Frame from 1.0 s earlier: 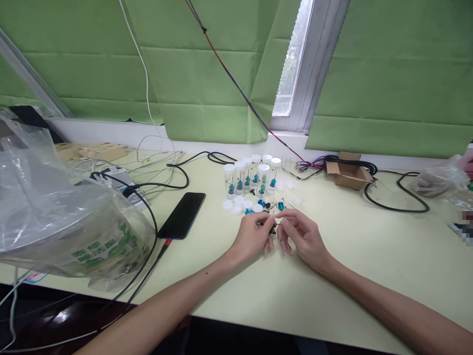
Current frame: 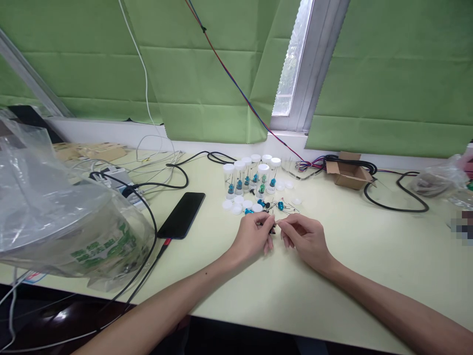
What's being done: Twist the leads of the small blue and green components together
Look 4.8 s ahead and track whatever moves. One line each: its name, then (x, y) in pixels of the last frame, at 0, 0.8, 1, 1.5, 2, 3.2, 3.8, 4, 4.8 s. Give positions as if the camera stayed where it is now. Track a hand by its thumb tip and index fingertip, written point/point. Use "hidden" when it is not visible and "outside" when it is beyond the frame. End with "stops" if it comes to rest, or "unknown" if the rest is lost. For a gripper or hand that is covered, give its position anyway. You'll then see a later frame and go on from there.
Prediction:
right hand: (280, 223)/(281, 232) (285, 221)/(272, 226) (284, 221)/(273, 226) (281, 224)/(272, 226) (277, 229)/(273, 226) (279, 224)/(279, 232) (281, 225)/(270, 221) (280, 226)/(271, 222) (279, 225)/(278, 222)

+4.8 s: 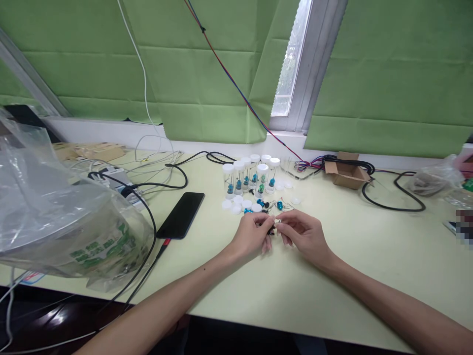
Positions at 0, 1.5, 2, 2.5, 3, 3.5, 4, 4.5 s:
right hand: (278, 225)/(277, 222) (283, 219)/(271, 223) (280, 223)/(270, 225) (277, 227)/(271, 227) (275, 229)/(274, 231) (277, 227)/(281, 237) (279, 224)/(279, 235) (278, 227)/(282, 230)

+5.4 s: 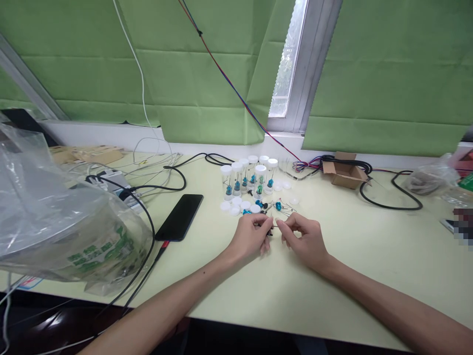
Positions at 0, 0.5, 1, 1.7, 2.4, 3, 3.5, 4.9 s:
right hand: (280, 223)/(289, 237) (280, 222)/(290, 237) (280, 221)/(290, 235) (280, 220)/(289, 238) (279, 219)/(289, 236) (278, 221)/(286, 235) (276, 222)/(283, 227) (276, 222)/(285, 236)

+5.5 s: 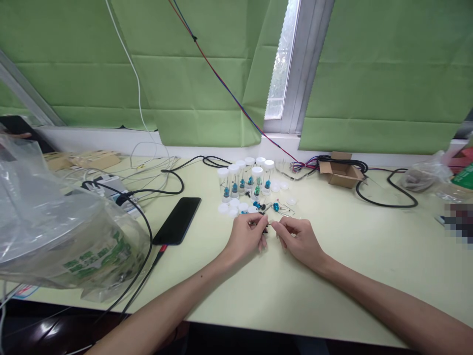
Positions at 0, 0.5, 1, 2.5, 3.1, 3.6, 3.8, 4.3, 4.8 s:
small black component with wire leads: (266, 229) (266, 228) (264, 225) (265, 217) (264, 214) (261, 215) (260, 222) (264, 223) (266, 223)
left hand: (271, 216)/(267, 233) (271, 215)/(271, 231) (269, 214)/(268, 230) (273, 219)/(270, 216) (272, 218)/(269, 214) (264, 206)/(262, 213) (264, 208)/(263, 216) (269, 214)/(262, 215) (271, 219)/(273, 227)
right hand: (274, 222)/(287, 243) (274, 220)/(284, 245) (273, 216)/(279, 243) (283, 206)/(285, 234) (281, 208)/(281, 230) (275, 217)/(283, 229) (276, 223)/(279, 228) (284, 210)/(283, 214) (302, 192)/(308, 187)

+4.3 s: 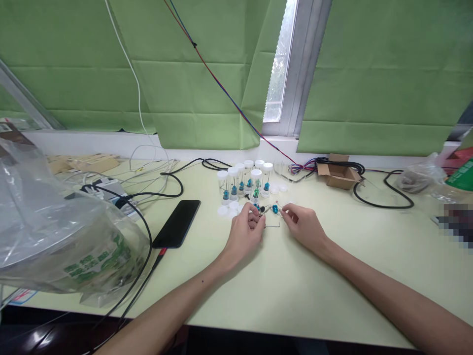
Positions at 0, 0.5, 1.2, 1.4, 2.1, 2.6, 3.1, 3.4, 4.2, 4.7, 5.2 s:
small black component with wire leads: (263, 225) (266, 225) (266, 226) (268, 227) (272, 233) (272, 233) (272, 233) (272, 233) (268, 224) (269, 223) (265, 227)
small black component with wire leads: (262, 208) (262, 208) (262, 208) (262, 208) (263, 209) (264, 212) (266, 211) (266, 212) (273, 212) stops
left hand: (268, 216)/(261, 217) (271, 221)/(272, 229) (274, 229)/(273, 224) (275, 230)/(273, 226) (279, 236)/(279, 233) (279, 237)/(279, 234) (279, 238)/(281, 235) (279, 237)/(280, 235) (273, 221)/(273, 221) (273, 222)/(273, 218) (267, 214)/(268, 218)
right hand: (283, 212)/(282, 216) (301, 194)/(306, 189) (290, 206)/(292, 205) (283, 211)/(281, 207) (273, 220)/(262, 213) (274, 221)/(262, 215) (274, 221)/(263, 217) (275, 220)/(264, 218) (276, 215)/(267, 212) (277, 214)/(269, 211) (276, 214)/(271, 209)

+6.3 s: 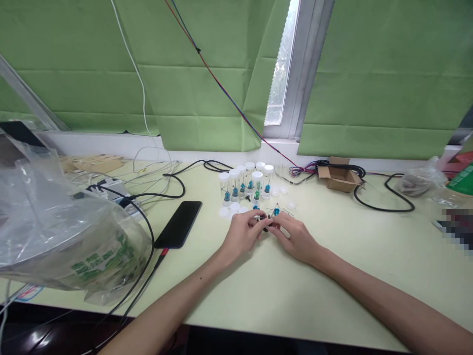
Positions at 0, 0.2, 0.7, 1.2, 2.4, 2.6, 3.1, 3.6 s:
left hand: (271, 219)/(270, 221) (270, 220)/(268, 224) (264, 216)/(262, 215) (264, 219)/(264, 217) (264, 221)/(271, 217) (265, 222)/(272, 219) (265, 224)/(274, 220) (265, 227)/(274, 225)
right hand: (273, 228)/(268, 228) (273, 227)/(268, 226) (277, 220)/(273, 215) (279, 218)/(275, 214) (278, 221)/(275, 216) (277, 222)/(273, 217) (276, 224)/(272, 221) (276, 226)/(274, 225)

